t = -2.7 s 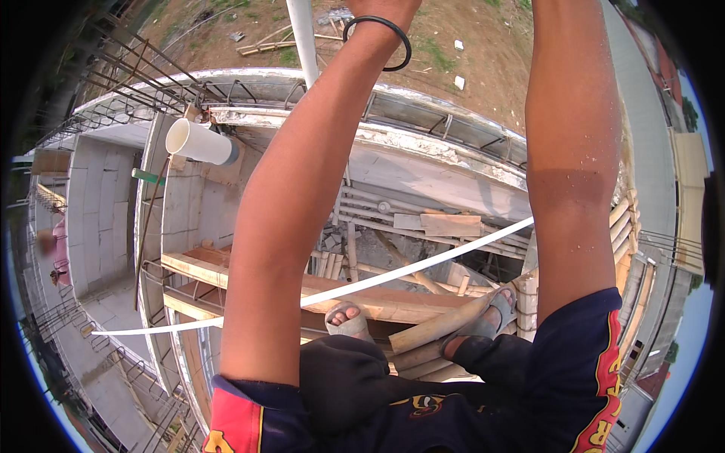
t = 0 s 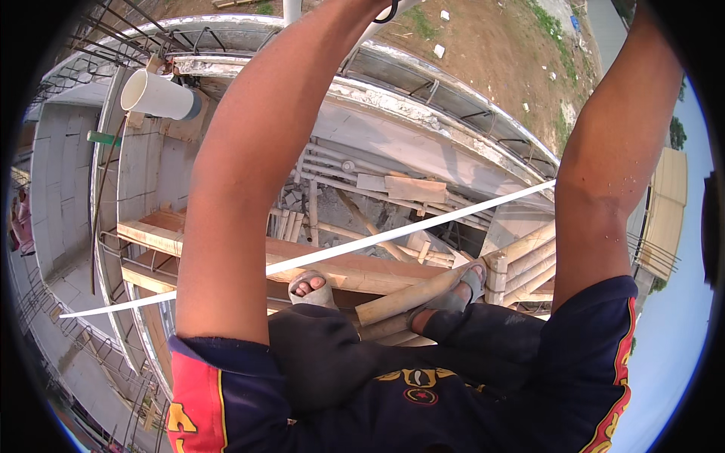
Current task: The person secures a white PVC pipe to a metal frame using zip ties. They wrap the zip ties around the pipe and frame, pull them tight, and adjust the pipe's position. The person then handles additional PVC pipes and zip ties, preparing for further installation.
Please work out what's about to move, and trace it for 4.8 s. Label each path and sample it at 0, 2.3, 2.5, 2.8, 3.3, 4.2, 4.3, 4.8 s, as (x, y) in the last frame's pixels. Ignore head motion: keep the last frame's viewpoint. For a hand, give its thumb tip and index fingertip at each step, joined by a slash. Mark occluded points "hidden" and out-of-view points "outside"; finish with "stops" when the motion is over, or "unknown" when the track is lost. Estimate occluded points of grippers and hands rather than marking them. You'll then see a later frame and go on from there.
long thin PVC pipe with printed lettering: (379, 23) (379, 23) (379, 23) (379, 23) (379, 23) outside outside hidden
left hand: outside outside outside (412, 5)/outside (255, 228)/(244, 222) (275, 244)/(257, 245) (277, 260)/(259, 250) (309, 247)/(308, 224)

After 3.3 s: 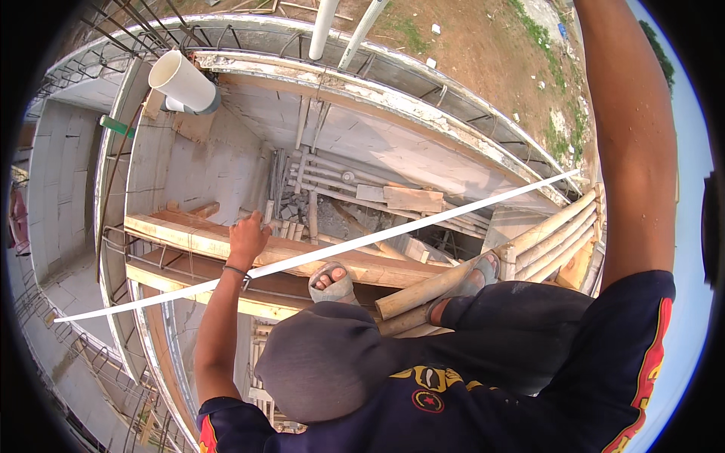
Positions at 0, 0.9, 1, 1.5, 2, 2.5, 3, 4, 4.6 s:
long thin PVC pipe with printed lettering: (365, 28) (391, 0) outside hidden hidden outside outside (415, 11) (418, 4)
thin dark tie wire: hidden hidden hidden hidden hidden hidden (312, 90) hidden (323, 115)
left hand: (271, 225)/(260, 219) (293, 240)/(273, 243) (296, 255)/(275, 247) (328, 242)/(325, 221) (337, 227)/(335, 207) (321, 256)/(315, 242) (297, 124)/(283, 102) (319, 204)/(319, 212) (332, 136)/(342, 135)

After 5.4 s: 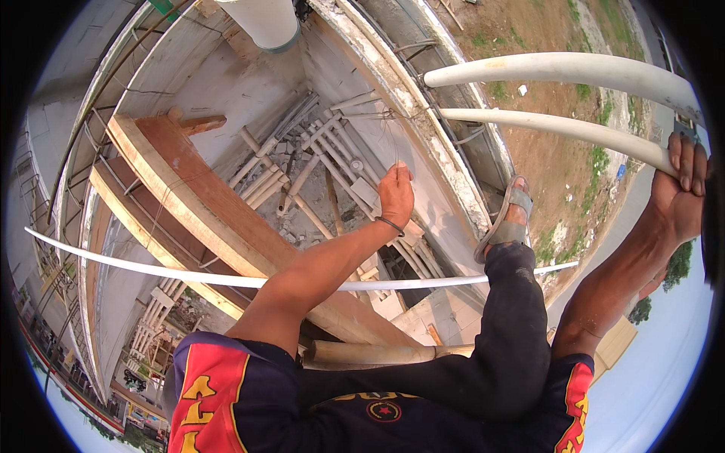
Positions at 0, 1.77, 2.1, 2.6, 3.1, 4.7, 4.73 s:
long thin PVC pipe with printed lettering: (572, 128) (652, 213) (645, 260) (604, 113) (513, 73) (464, 280) (457, 279)

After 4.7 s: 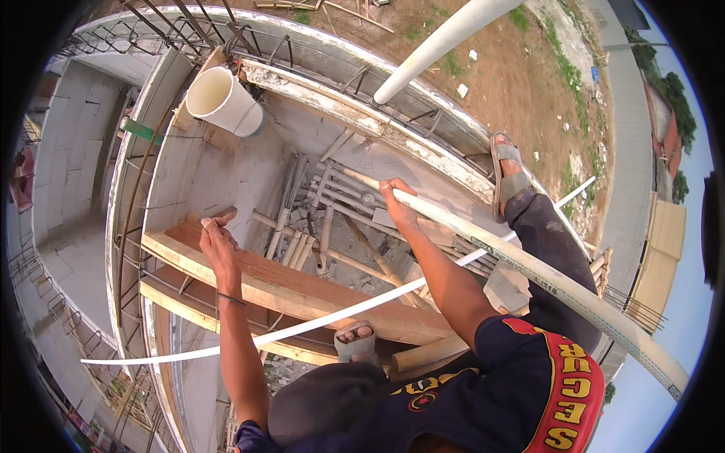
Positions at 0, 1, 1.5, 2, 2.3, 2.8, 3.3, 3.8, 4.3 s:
long thin PVC pipe with printed lettering: (487, 240) (460, 211) (453, 196) (464, 187) (483, 192) (487, 205) (481, 192) (442, 175) (444, 170)
thin dark tie wire: hidden (239, 267) (245, 268) (248, 268) (255, 186) (518, 181) (477, 104) (253, 149) hidden
left hand: (208, 216)/(226, 222) (207, 243)/(212, 248) (206, 243)/(210, 246) (209, 238)/(206, 239) (280, 207)/(299, 206) (447, 191)/(455, 174) (450, 166)/(452, 160) (277, 154)/(296, 159) (150, 230)/(152, 224)
right hand: (383, 182)/(385, 191) (407, 196)/(415, 188) (454, 194)/(464, 187) (572, 223)/(545, 188) (654, 247)/(610, 200) (665, 273)/(619, 226) (671, 261)/(625, 214) (577, 165)/(532, 148) (383, 156)/(388, 162)

